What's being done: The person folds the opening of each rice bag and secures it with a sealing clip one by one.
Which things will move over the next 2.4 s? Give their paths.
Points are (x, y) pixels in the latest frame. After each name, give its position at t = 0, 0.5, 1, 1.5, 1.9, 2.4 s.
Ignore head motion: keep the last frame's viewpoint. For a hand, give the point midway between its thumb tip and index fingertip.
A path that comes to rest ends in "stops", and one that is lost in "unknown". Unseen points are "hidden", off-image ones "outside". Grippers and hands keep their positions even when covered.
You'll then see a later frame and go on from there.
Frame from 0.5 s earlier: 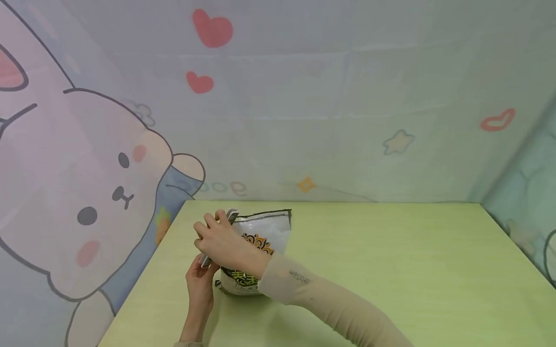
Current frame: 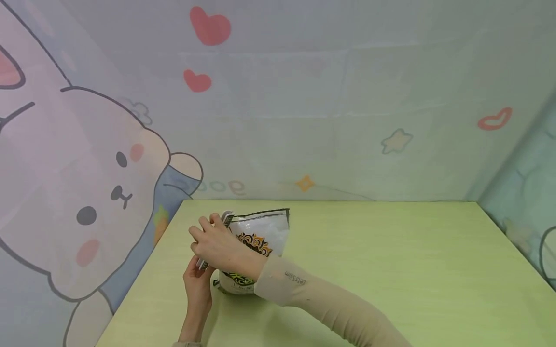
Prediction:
white rice bag with black and green label: (239, 275) (239, 274) (240, 273) (241, 273) (246, 268) (248, 264)
right hand: (204, 242) (205, 241) (207, 242) (206, 241) (208, 234) (220, 219)

